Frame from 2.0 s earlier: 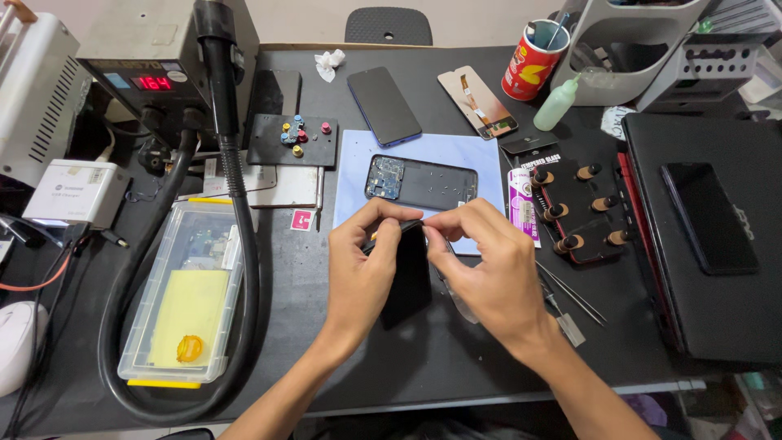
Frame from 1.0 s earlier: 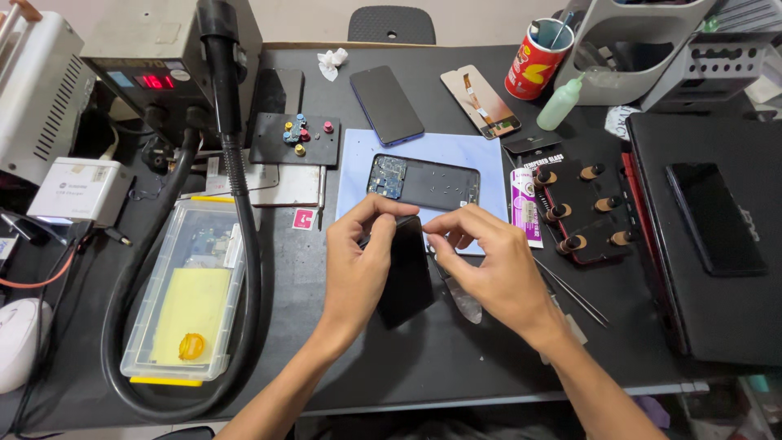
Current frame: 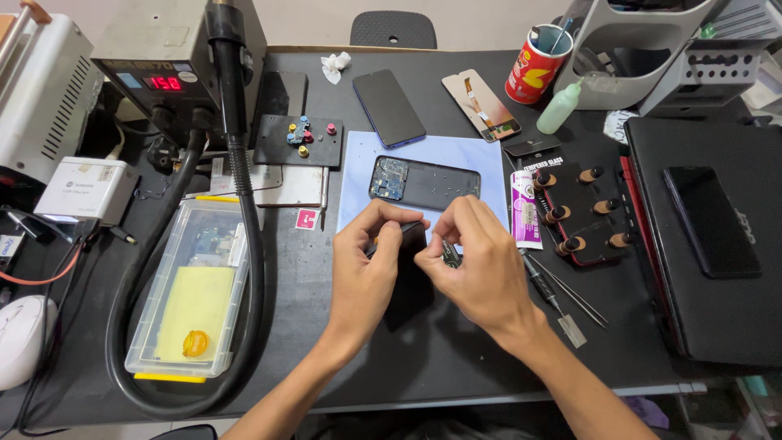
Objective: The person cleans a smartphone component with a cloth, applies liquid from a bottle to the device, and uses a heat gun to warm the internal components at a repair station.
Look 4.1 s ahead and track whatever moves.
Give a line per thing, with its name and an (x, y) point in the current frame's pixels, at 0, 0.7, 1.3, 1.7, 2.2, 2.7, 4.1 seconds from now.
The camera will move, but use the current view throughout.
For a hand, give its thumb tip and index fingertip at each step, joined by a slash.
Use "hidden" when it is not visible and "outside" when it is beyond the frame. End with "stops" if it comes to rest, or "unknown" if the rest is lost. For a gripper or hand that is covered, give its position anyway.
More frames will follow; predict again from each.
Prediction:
black smartphone screen assembly: (407, 276) (421, 274) (418, 279) (418, 277) (420, 290) (407, 293) (407, 293)
flat metal pry blade with black grip: (453, 262) (453, 262) (476, 274) (519, 232) (524, 237) (505, 235) (441, 282)
left hand: (397, 223)/(417, 223) (389, 216)/(412, 216) (375, 207)/(396, 210) (339, 229)/(353, 223) (356, 272)/(346, 248) (394, 305)/(365, 257) (426, 248)/(429, 254)
right hand: (431, 242)/(446, 232) (462, 274)/(464, 255) (460, 284)/(475, 254) (511, 237)/(502, 214) (516, 230)/(485, 212) (496, 237)/(490, 221) (441, 294)/(441, 286)

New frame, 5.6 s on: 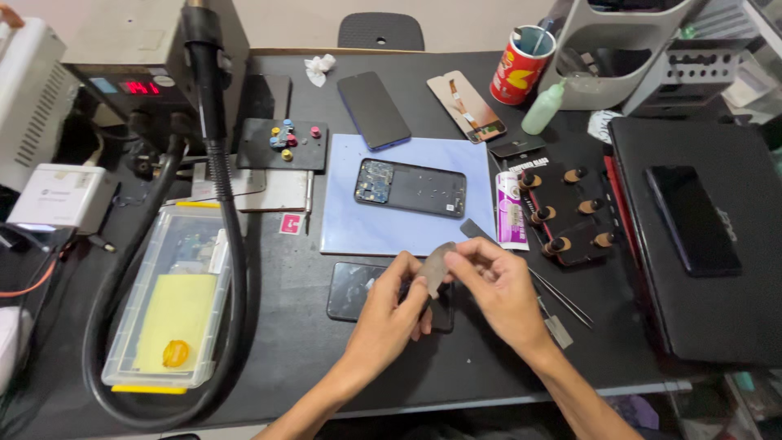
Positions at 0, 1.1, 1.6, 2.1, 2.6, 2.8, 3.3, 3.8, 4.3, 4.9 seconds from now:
right hand: (452, 261)/(446, 261) (452, 263)/(441, 263) (451, 265)/(442, 266) (462, 257)/(451, 257) (452, 268)/(447, 272) (455, 271)/(451, 272) (451, 278)/(456, 280) (457, 272)/(465, 274) (446, 267)/(444, 270) (451, 264)/(443, 269)

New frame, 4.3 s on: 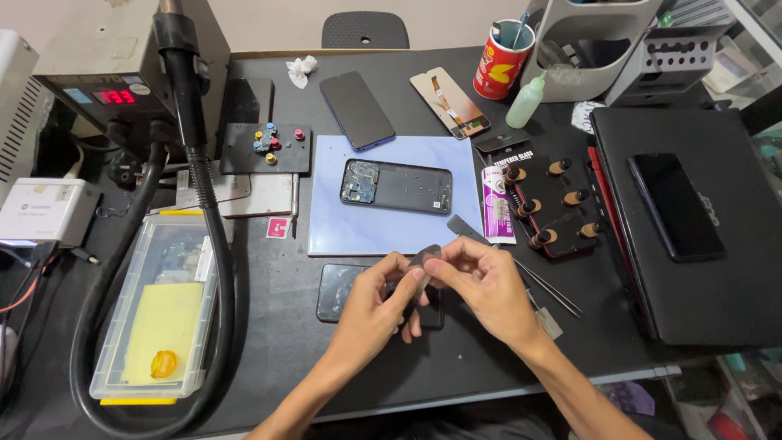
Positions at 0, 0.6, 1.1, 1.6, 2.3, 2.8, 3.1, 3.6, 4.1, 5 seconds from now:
flat metal pry blade with black grip: (419, 264) (416, 268) (419, 266) (411, 265) (371, 234) (333, 220) (335, 218) (337, 222) (337, 223) (328, 229)
pale green squeeze bottle: (525, 103) (525, 103) (525, 103) (525, 103) (521, 100) (431, 187) (399, 205) (397, 209) (403, 209) (429, 192)
left hand: (420, 273)/(421, 287) (421, 274)/(423, 290) (423, 274)/(426, 293) (412, 265)/(415, 286) (371, 246)/(373, 248) (322, 234)/(332, 213) (323, 233)/(336, 210) (329, 236)/(339, 215) (329, 240)/(339, 216) (184, 138)/(218, 129)
right hand: (433, 266)/(431, 269) (438, 263)/(430, 268) (438, 261)/(433, 270) (432, 261)/(431, 249) (512, 106)/(542, 85) (440, 215)/(439, 171) (419, 236)/(410, 202) (423, 241)/(407, 205) (418, 238)/(414, 202) (431, 217)/(437, 178)

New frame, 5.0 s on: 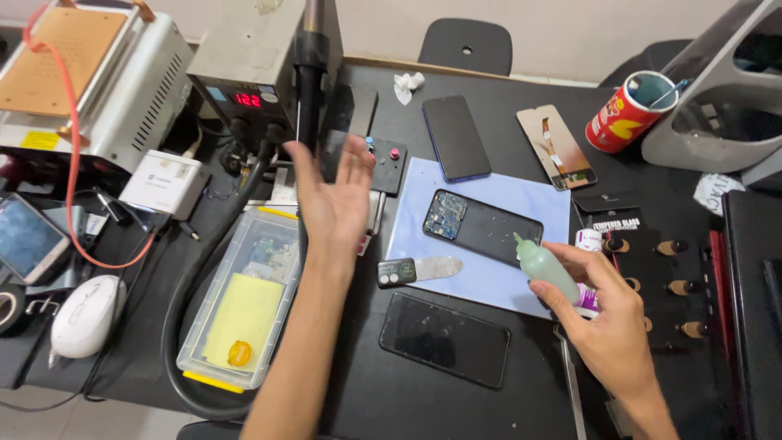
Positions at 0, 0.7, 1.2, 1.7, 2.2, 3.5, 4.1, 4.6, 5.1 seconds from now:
pale green squeeze bottle: (546, 271) (570, 276) (585, 270) (589, 268) (596, 259) (616, 238) stops
black hot air gun with hose: (309, 86) (264, 43) (208, 103) (466, 204) (479, 209) (474, 208) stops
left hand: (298, 149)/(327, 142) (277, 50)/(263, 19) (106, 96)/(175, 79) (476, 215)/(492, 201) (490, 219)/(502, 210) (485, 217)/(496, 210) (483, 213)/(494, 208) (480, 216)/(491, 208) (482, 222)/(492, 216)
right hand: (533, 286)/(548, 245) (551, 289)/(566, 247) (569, 283)/(582, 243) (569, 283)/(587, 245) (577, 276)/(597, 244) (606, 251)/(630, 227) stops

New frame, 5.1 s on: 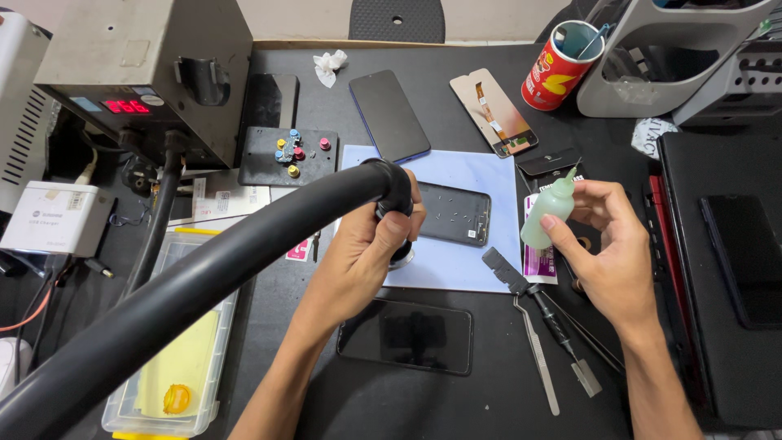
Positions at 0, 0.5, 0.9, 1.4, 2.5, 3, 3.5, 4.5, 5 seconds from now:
black hot air gun with hose: (395, 199) (410, 206) (411, 206) (406, 205) (388, 200) (391, 202) (397, 203) (390, 198) (383, 198)
left hand: (402, 216)/(419, 204) (418, 224)/(433, 220) (416, 228)/(436, 212) (414, 226)/(431, 211) (392, 218)/(413, 203) (396, 219)/(417, 211) (397, 220)/(423, 208) (390, 218)/(418, 198) (383, 216)/(412, 197)

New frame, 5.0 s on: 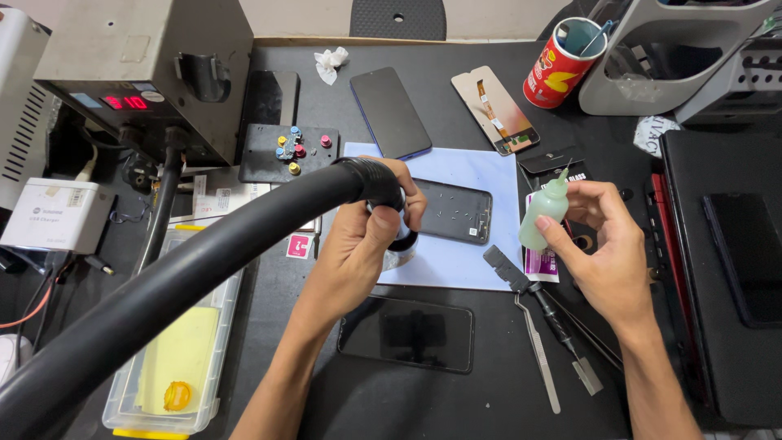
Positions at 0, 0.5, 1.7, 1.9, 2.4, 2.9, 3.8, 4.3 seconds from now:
pale green squeeze bottle: (544, 213) (544, 213) (546, 213) (546, 213) (544, 212) (546, 216) (535, 228) (519, 236)
black hot air gun with hose: (385, 194) (383, 194) (393, 196) (387, 192) (355, 186) (143, 83) (208, 72) (208, 72)
left hand: (385, 213)/(414, 194) (382, 213)/(411, 194) (400, 211)/(418, 200) (394, 205)/(415, 195) (360, 204)/(383, 177) (140, 113)/(112, 82) (214, 177)/(245, 161) (218, 170)/(254, 147)
right hand: (537, 223)/(559, 193) (537, 223)/(558, 194) (540, 223)/(561, 194) (540, 222)/(561, 193) (540, 222)/(564, 192) (542, 225)/(566, 193) (531, 238)/(552, 202) (515, 247)/(534, 212)

